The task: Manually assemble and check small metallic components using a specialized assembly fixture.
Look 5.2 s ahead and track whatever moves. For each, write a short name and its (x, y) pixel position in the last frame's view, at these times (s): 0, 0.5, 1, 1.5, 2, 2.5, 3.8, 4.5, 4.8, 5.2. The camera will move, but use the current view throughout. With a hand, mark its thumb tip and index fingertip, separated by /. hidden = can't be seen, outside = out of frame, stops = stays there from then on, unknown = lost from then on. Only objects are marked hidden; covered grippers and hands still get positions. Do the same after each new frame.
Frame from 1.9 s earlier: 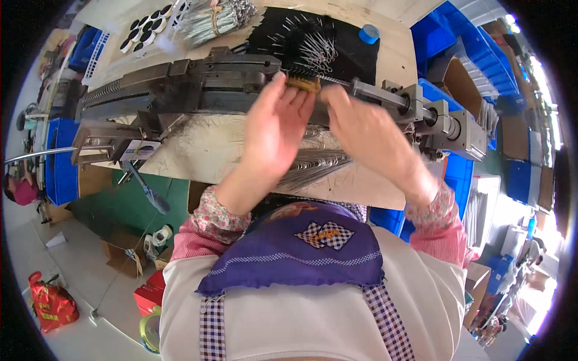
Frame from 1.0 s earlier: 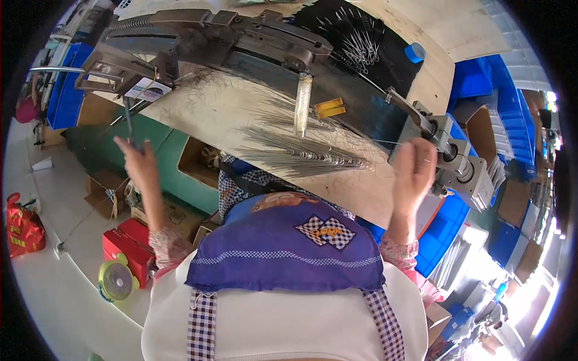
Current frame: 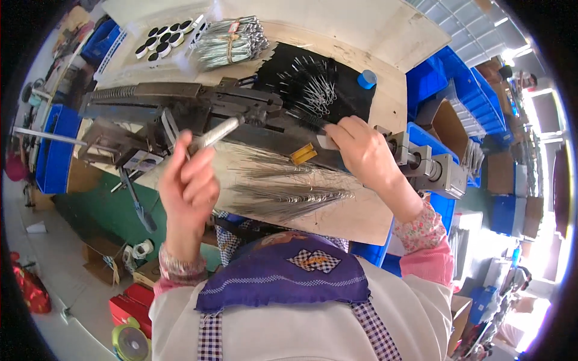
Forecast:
small brass channel tray: (303, 154) (303, 154) (303, 154) (303, 154) (322, 170) (393, 157) (302, 112) (303, 110) (301, 110) (295, 108)
flat grey metal plate: (327, 142) (334, 130) (299, 113) (299, 137) (332, 165) hidden (313, 101) (311, 103) (323, 89) (308, 105)
white-wrapped clamp lever: (217, 133) (215, 136) (215, 136) (267, 154) (272, 156) stops
looped wire brush stem: (170, 126) (326, 130) (290, 109) (308, 116) (326, 123) stops
left hand: (188, 152)/(197, 151) (323, 136)/(317, 136) (263, 147)/(279, 155) (252, 158)/(252, 158) (175, 153)/(186, 155) (324, 122)/(326, 139) (259, 110)/(309, 109) (261, 100)/(310, 105) (254, 102)/(304, 107) (258, 99)/(303, 105)
right hand: (338, 137)/(335, 128) (336, 128)/(338, 121) (296, 113)/(298, 106) (307, 137)/(298, 126) (333, 168)/(337, 162) (399, 143)/(400, 140) (324, 108)/(319, 100) (324, 111)/(313, 103) (327, 100)/(325, 86) (319, 127)/(313, 106)

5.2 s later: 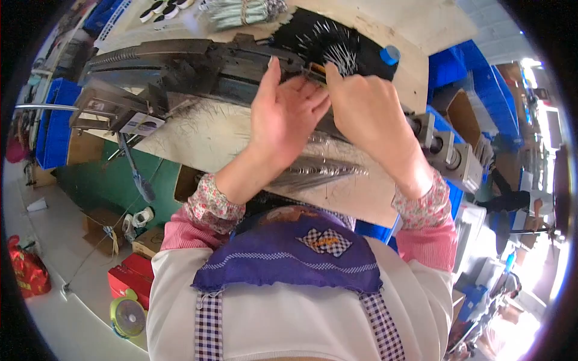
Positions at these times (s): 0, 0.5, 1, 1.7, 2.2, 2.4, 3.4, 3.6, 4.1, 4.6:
small brass channel tray: (317, 72) (333, 107) (332, 107) (332, 107) (332, 107) (332, 107) (332, 107) (332, 107) (330, 101) (379, 161)
flat grey metal plate: (331, 70) hidden hidden hidden (351, 107) (356, 114) (314, 77) (310, 72) (354, 108) (398, 155)
white-wrapped clamp lever: (288, 122) (288, 122) (288, 122) (288, 122) (275, 96) (227, 97) (227, 97) (284, 109) (282, 120) (282, 120)
blue-handled lever: (144, 188) (144, 188) (112, 200) (149, 184) stops
looped wire brush stem: (351, 92) (351, 92) (351, 92) (351, 92) (338, 92) (346, 87) hidden hidden hidden hidden
looped wire brush stem: hidden hidden (364, 140) (258, 103) (244, 68) (172, 123) (302, 71) (296, 67) (333, 82) (333, 82)
left hand: (276, 59)/(325, 70) (329, 104)/(336, 104) (119, 185)/(91, 184) (269, 128)/(276, 132) (263, 94)/(275, 108) (174, 127)/(188, 128) (245, 90)/(268, 102) (295, 108)/(299, 103) (170, 110)/(191, 117) (356, 105)/(353, 124)
right hand: (341, 95)/(336, 72) (330, 159)/(332, 152) (387, 143)/(390, 137) (392, 90)/(388, 83) (362, 105)/(354, 91) (367, 107)/(360, 91) (310, 77)/(311, 69) (305, 76)/(307, 68) (338, 113)/(336, 102) (382, 157)/(389, 154)

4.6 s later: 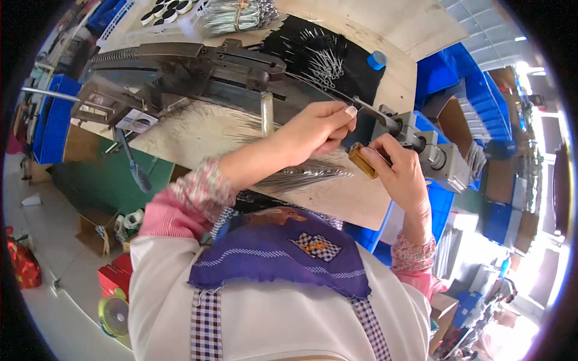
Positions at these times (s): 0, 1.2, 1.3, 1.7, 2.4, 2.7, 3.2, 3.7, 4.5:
small brass channel tray: (363, 161) (311, 83) (310, 82) (308, 81) (311, 78) (307, 82) (306, 77) (311, 92) (305, 121)
flat grey metal plate: (383, 156) (357, 53) (329, 69) (312, 77) (317, 62) (315, 77) (319, 71) (322, 113) (426, 164)
blue-handled lever: (140, 177) (140, 177) (140, 177) (140, 177) (140, 177) (140, 177) (140, 177) (140, 177) (114, 188)
left hand: (342, 106)/(338, 125) (275, 64)/(325, 81) (273, 68)/(325, 80) (265, 76)/(315, 80) (262, 70)/(310, 76) (259, 71)/(310, 76) (258, 69)/(305, 82) (288, 79)/(307, 87) (120, 181)/(94, 179)
right hand: (366, 157)/(374, 155) (355, 69)/(349, 49) (344, 90)/(332, 63) (329, 82)/(325, 77) (329, 72)/(322, 67) (329, 80)/(325, 76) (332, 94)/(333, 75) (329, 139)/(332, 126) (410, 149)/(412, 148)

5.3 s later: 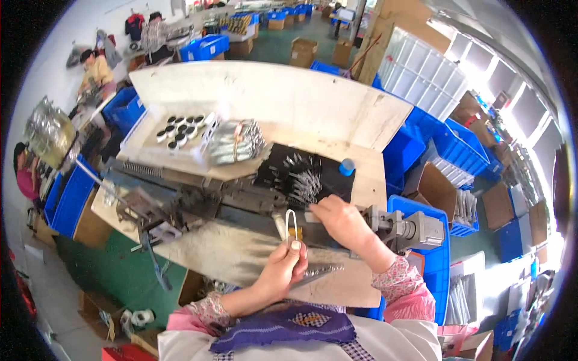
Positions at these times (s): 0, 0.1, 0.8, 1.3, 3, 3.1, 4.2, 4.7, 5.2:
small brass channel tray: (296, 233) (296, 233) (296, 233) (296, 233) (292, 207) stops
flat grey metal plate: (312, 217) (311, 220) (325, 215) (288, 202) hidden hidden (292, 199) (296, 194) (286, 202)
white-wrapped clamp lever: (281, 227) (273, 223) (222, 221) stops
looped wire brush stem: (291, 224) (266, 207) (322, 218) (279, 198) hidden hidden hidden hidden hidden
left hand: (292, 243)/(297, 251) (274, 229)/(279, 238) (315, 220)/(312, 222) (250, 227)/(268, 236) (295, 210)/(302, 220) (296, 209)/(303, 219) (261, 202)/(296, 201) (265, 196)/(297, 197) (264, 197)/(297, 199)
right hand: (323, 217)/(317, 209) (321, 219)/(317, 214) (328, 209)/(330, 204) (286, 202)/(287, 195) (302, 206)/(297, 200) (304, 205)/(299, 199) (303, 202)/(299, 197) (306, 198)/(302, 192) (299, 202)/(295, 198)

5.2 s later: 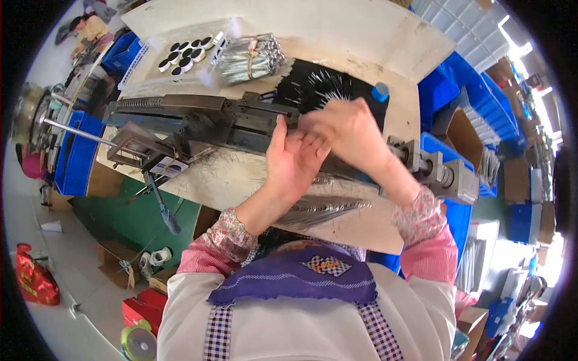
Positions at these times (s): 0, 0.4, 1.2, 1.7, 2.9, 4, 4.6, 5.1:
small brass channel tray: (314, 123) (311, 120) (334, 152) (334, 152) (334, 152) (334, 152) (333, 149) (379, 184)
flat grey metal plate: (308, 122) (321, 113) (333, 188) (386, 181) (344, 141) (312, 120) (359, 149) (398, 177)
white-wrapped clamp lever: (283, 159) (283, 159) (283, 159) (283, 159) (283, 159) (257, 139) (289, 163) (289, 163)
blue-handled lever: (170, 221) (170, 221) (170, 221) (157, 201) (168, 222) stops
looped wire brush stem: hidden hidden (349, 135) (349, 135) (339, 126) hidden hidden hidden
looped wire brush stem: hidden hidden (320, 186) (340, 171) hidden (301, 117) (332, 126) (332, 126)
left hand: (280, 116)/(321, 119) (278, 114)/(313, 128) (240, 207)/(235, 181) (185, 203)/(154, 191) (239, 180)/(253, 186) (245, 118)/(286, 127) (189, 156)/(203, 161) (338, 148)/(340, 166)
right hand: (324, 123)/(319, 117) (330, 136)/(334, 128) (330, 193)/(334, 186) (364, 177)/(371, 174) (352, 138)/(348, 131) (306, 125)/(309, 116) (333, 150)/(339, 142) (376, 180)/(384, 179)

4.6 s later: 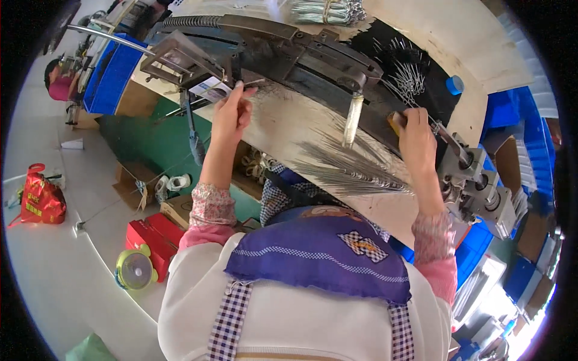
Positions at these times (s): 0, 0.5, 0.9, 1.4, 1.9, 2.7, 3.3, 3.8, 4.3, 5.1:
small brass channel tray: (396, 123) (436, 178) (428, 91) (401, 97) (392, 92) (395, 92) (389, 84) (399, 108) (404, 118) (404, 118)
flat grey metal plate: (427, 133) (455, 179) (441, 131) (416, 79) (400, 83) (400, 84) (399, 85) (414, 140) (419, 186) (415, 149)
looped wire brush stem: (401, 96) (401, 96) (401, 96) (401, 96) (401, 96) (401, 96) (401, 96) (401, 96) (401, 96) (421, 117)
looped wire brush stem: hidden hidden hidden hidden hidden hidden hidden hidden (396, 182) (345, 115)
left hand: (239, 86)/(253, 94) (409, 124)/(405, 143) (391, 93)/(395, 110) (389, 85)/(413, 110) (354, 77)/(398, 92) (358, 71)/(401, 88) (352, 66)/(390, 89) (383, 97)/(389, 101) (243, 131)/(223, 102) (344, 146)/(346, 151)
right hand: (395, 125)/(403, 118) (434, 172)/(441, 174) (440, 102)/(433, 85) (406, 89)/(398, 88) (412, 102)/(404, 86) (409, 92)/(404, 84) (409, 109)/(409, 93) (401, 167)/(404, 156) (407, 175)/(417, 171) (438, 133)/(438, 123)

